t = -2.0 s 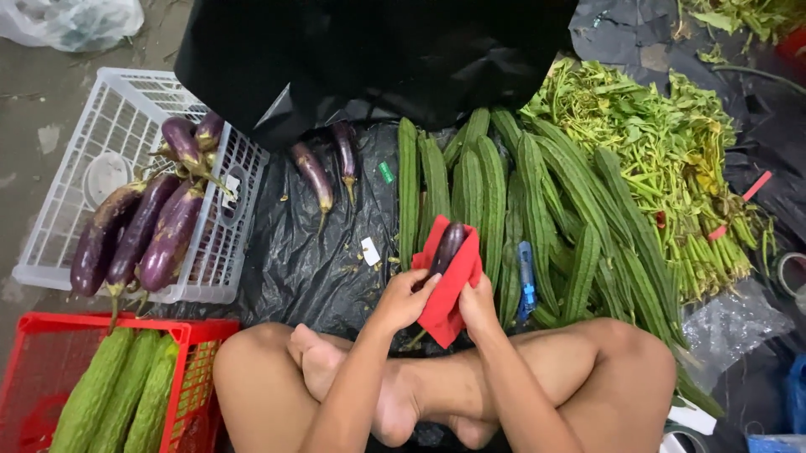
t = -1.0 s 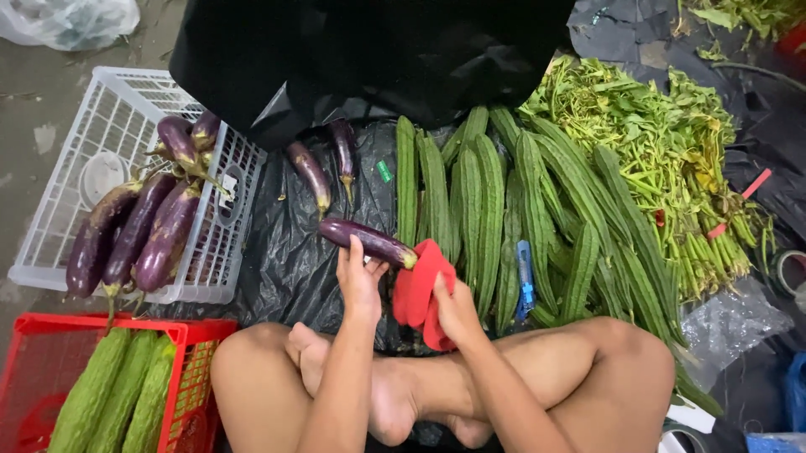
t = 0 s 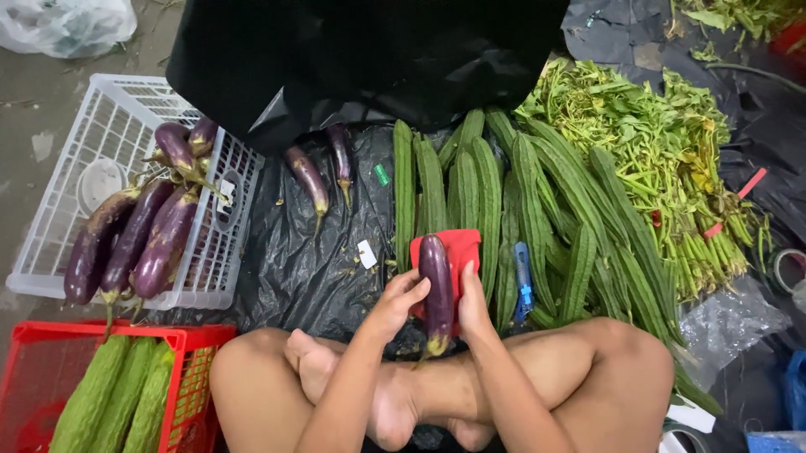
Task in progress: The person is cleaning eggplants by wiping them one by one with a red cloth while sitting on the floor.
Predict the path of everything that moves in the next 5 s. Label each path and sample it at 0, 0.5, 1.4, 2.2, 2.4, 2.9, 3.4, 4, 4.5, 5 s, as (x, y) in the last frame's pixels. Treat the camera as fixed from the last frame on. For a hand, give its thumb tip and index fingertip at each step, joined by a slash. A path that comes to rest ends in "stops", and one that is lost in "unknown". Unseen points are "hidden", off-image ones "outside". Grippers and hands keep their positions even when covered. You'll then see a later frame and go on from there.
small purple eggplant: (437, 292) (413, 291) (441, 289) (449, 298) (451, 295) (450, 297) (435, 274) (439, 268) (432, 269) (408, 250)
red cloth: (456, 262) (433, 293) (458, 266) (466, 266) (471, 265) (454, 266) (452, 263) (449, 262) (453, 269) (434, 288)
left hand: (428, 283)/(438, 273) (392, 270)/(433, 260) (443, 301)/(440, 264) (450, 324)/(437, 304) (452, 317)/(441, 300) (447, 305)/(445, 320) (448, 306)/(426, 282) (454, 308)/(433, 268) (442, 281)/(429, 272) (422, 269)/(411, 252)
right hand: (467, 263)/(451, 257) (449, 274)/(433, 277) (449, 288)/(457, 259) (509, 253)/(493, 252) (500, 255)/(489, 254) (469, 259)/(469, 254) (449, 266)/(457, 248) (450, 263)/(448, 271) (449, 261)/(448, 281) (409, 296)/(415, 280)

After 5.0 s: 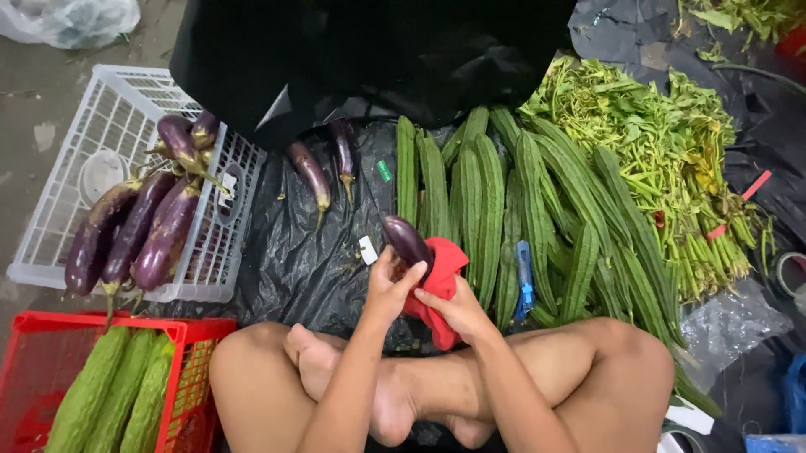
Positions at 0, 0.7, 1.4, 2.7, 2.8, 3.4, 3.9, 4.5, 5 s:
small purple eggplant: (411, 248) (386, 275) (414, 247) (438, 285) (439, 282) (429, 260) (431, 286) (409, 272) (396, 259)
red cloth: (437, 287) (406, 317) (428, 297) (456, 272) (460, 271) (443, 298) (441, 305) (418, 299) (408, 298)
left hand: (425, 267)/(414, 250) (390, 245)/(383, 250) (423, 260)/(418, 248) (424, 254)/(445, 294) (415, 247)/(452, 282) (415, 250)/(412, 230) (432, 262)/(431, 261) (402, 248)/(411, 253) (370, 233)/(386, 239)
right hand: (412, 295)/(418, 279) (407, 320)/(403, 299) (407, 291)/(420, 289) (460, 253)/(473, 238) (467, 248)/(478, 236) (458, 262)/(465, 252) (447, 275)/(441, 256) (422, 283)/(411, 258) (414, 288)/(400, 265)

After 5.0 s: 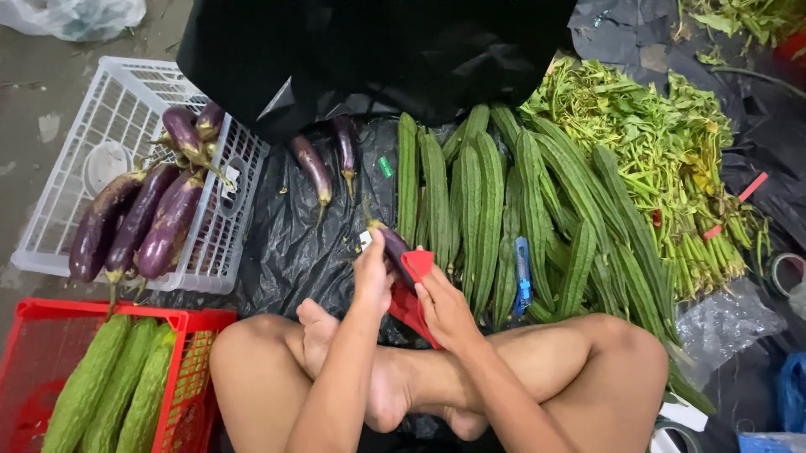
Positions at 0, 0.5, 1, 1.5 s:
small purple eggplant: (399, 255) (421, 311) (422, 262) (411, 243)
red cloth: (412, 294) (449, 293) (452, 305) (436, 296)
left hand: (374, 230)/(390, 236) (441, 269)/(435, 289) (413, 262)/(437, 267) (408, 244)/(422, 253)
right hand: (417, 285)/(404, 261) (458, 267)/(456, 241) (481, 258)/(485, 250) (457, 273)/(457, 262)

